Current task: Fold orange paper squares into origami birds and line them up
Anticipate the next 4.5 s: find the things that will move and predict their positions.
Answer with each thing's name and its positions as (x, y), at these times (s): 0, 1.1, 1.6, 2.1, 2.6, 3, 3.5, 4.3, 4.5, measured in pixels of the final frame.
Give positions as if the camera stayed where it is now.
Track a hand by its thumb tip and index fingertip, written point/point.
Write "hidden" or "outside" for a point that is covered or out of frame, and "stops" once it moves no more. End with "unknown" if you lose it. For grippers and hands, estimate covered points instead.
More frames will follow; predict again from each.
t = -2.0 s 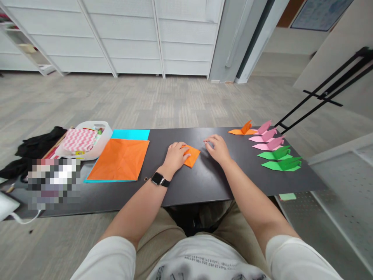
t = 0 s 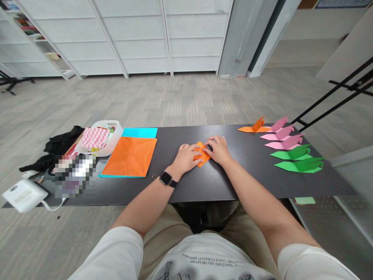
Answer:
left hand: (202, 160)/(202, 157) (197, 154)/(202, 154) (194, 151)/(200, 146) (188, 151)/(194, 151) (192, 152)/(197, 147) (194, 153)/(194, 152) (194, 154)/(193, 151) (196, 162)/(196, 153) (197, 166)/(196, 152)
right hand: (204, 149)/(205, 147) (202, 164)/(203, 164) (205, 153)/(202, 150) (211, 150)/(204, 148) (209, 152)/(203, 150) (206, 156)/(201, 154) (204, 159)/(201, 156) (204, 158)/(198, 153) (204, 158)/(198, 153)

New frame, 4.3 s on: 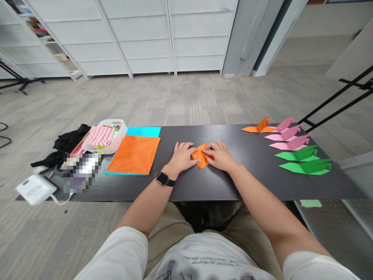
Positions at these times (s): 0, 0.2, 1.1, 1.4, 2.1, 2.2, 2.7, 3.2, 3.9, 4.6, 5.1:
left hand: (199, 161)/(198, 152) (200, 165)/(199, 151) (200, 151)/(199, 145) (199, 152)/(200, 148) (197, 153)/(200, 154) (197, 155)/(199, 156) (199, 155)/(201, 155) (199, 154)/(196, 154) (198, 156)/(200, 149) (198, 156)/(199, 149) (200, 151)/(200, 149)
right hand: (206, 157)/(200, 152) (206, 158)/(200, 153) (209, 150)/(208, 146) (209, 151)/(206, 146) (209, 153)/(205, 154) (210, 154)/(204, 154) (209, 153)/(205, 153) (209, 154)/(208, 153) (210, 155)/(205, 149) (210, 150)/(212, 154) (210, 155)/(207, 152)

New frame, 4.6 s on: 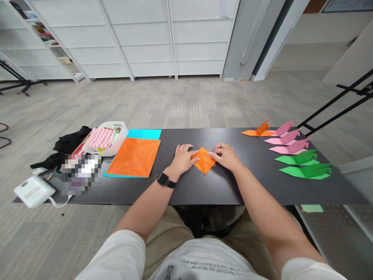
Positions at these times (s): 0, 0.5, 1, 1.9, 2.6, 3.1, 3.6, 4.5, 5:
left hand: (198, 159)/(199, 152) (200, 154)/(201, 152) (198, 156)/(195, 156) (201, 160)/(201, 161) (201, 156)/(201, 152) (194, 154)/(196, 150) (192, 152)/(193, 153) (202, 153)/(195, 162) (198, 155)/(204, 147)
right hand: (210, 154)/(212, 158) (211, 158)/(207, 155) (212, 156)/(208, 153) (212, 155)/(208, 152) (212, 153)/(207, 151) (210, 154)/(204, 151) (210, 153)/(204, 151) (211, 151)/(208, 152) (211, 151)/(208, 143)

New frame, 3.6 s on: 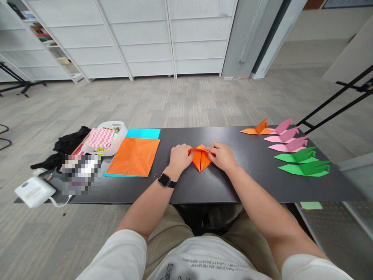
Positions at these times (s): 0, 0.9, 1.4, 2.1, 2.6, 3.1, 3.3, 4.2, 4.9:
partly folded orange origami paper: (200, 157) (206, 159) (208, 158) (203, 150) (200, 147) (200, 146) (200, 146) (200, 147) (203, 147)
left hand: (191, 151)/(192, 152) (201, 152)/(194, 161) (197, 153)/(203, 146) (192, 148)/(188, 145) (190, 147)/(186, 147) (200, 157)/(202, 157) (200, 157)/(201, 158) (199, 159)/(200, 159) (207, 162)/(204, 157)
right hand: (209, 152)/(203, 149) (210, 150)/(207, 150) (209, 150)/(207, 142) (223, 142)/(218, 139) (205, 156)/(201, 153) (206, 156)/(202, 155) (207, 157)/(202, 155) (210, 154)/(209, 156) (212, 154)/(208, 155)

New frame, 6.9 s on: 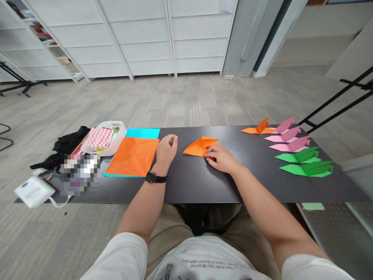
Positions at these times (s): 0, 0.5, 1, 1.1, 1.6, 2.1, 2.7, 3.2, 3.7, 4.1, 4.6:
partly folded orange origami paper: (200, 147) (203, 152) (206, 152) (205, 152) (204, 152) stops
left hand: (175, 138)/(177, 139) (192, 150)/(193, 151) (196, 156)/(198, 157) (198, 157)/(199, 159) (199, 160)/(200, 162) (200, 161)/(201, 161) (202, 165)/(207, 157) (206, 169)/(207, 155) (207, 170)/(209, 155) (204, 170)/(207, 159) (202, 168)/(206, 157)
right hand: (208, 159)/(203, 157) (211, 154)/(209, 153) (213, 151)/(206, 153) (212, 152)/(206, 153) (210, 153)/(205, 153) (210, 151)/(206, 153) (208, 154)/(203, 150) (214, 151)/(218, 139) (209, 153)/(218, 136) (217, 149)/(216, 147) (219, 150)/(218, 150)

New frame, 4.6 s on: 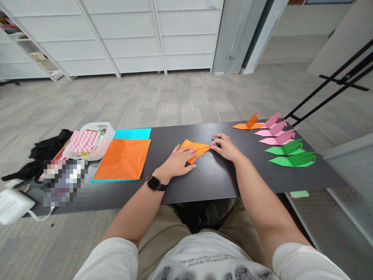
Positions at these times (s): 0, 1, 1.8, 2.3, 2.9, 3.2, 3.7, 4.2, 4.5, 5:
left hand: (195, 166)/(199, 155) (197, 168)/(199, 157) (196, 166)/(199, 158) (200, 163)/(203, 155) (189, 158)/(191, 155) (183, 157)/(185, 155) (188, 152)/(188, 150) (190, 156)/(191, 156) (191, 154)/(191, 155) (178, 149)/(183, 129)
right hand: (212, 147)/(211, 147) (200, 151)/(206, 137) (212, 142)/(221, 133) (202, 148)/(201, 145) (202, 149)/(201, 146) (203, 149)/(201, 146) (200, 152)/(200, 148) (200, 153)/(199, 150) (201, 155)/(199, 152) (208, 142)/(208, 143)

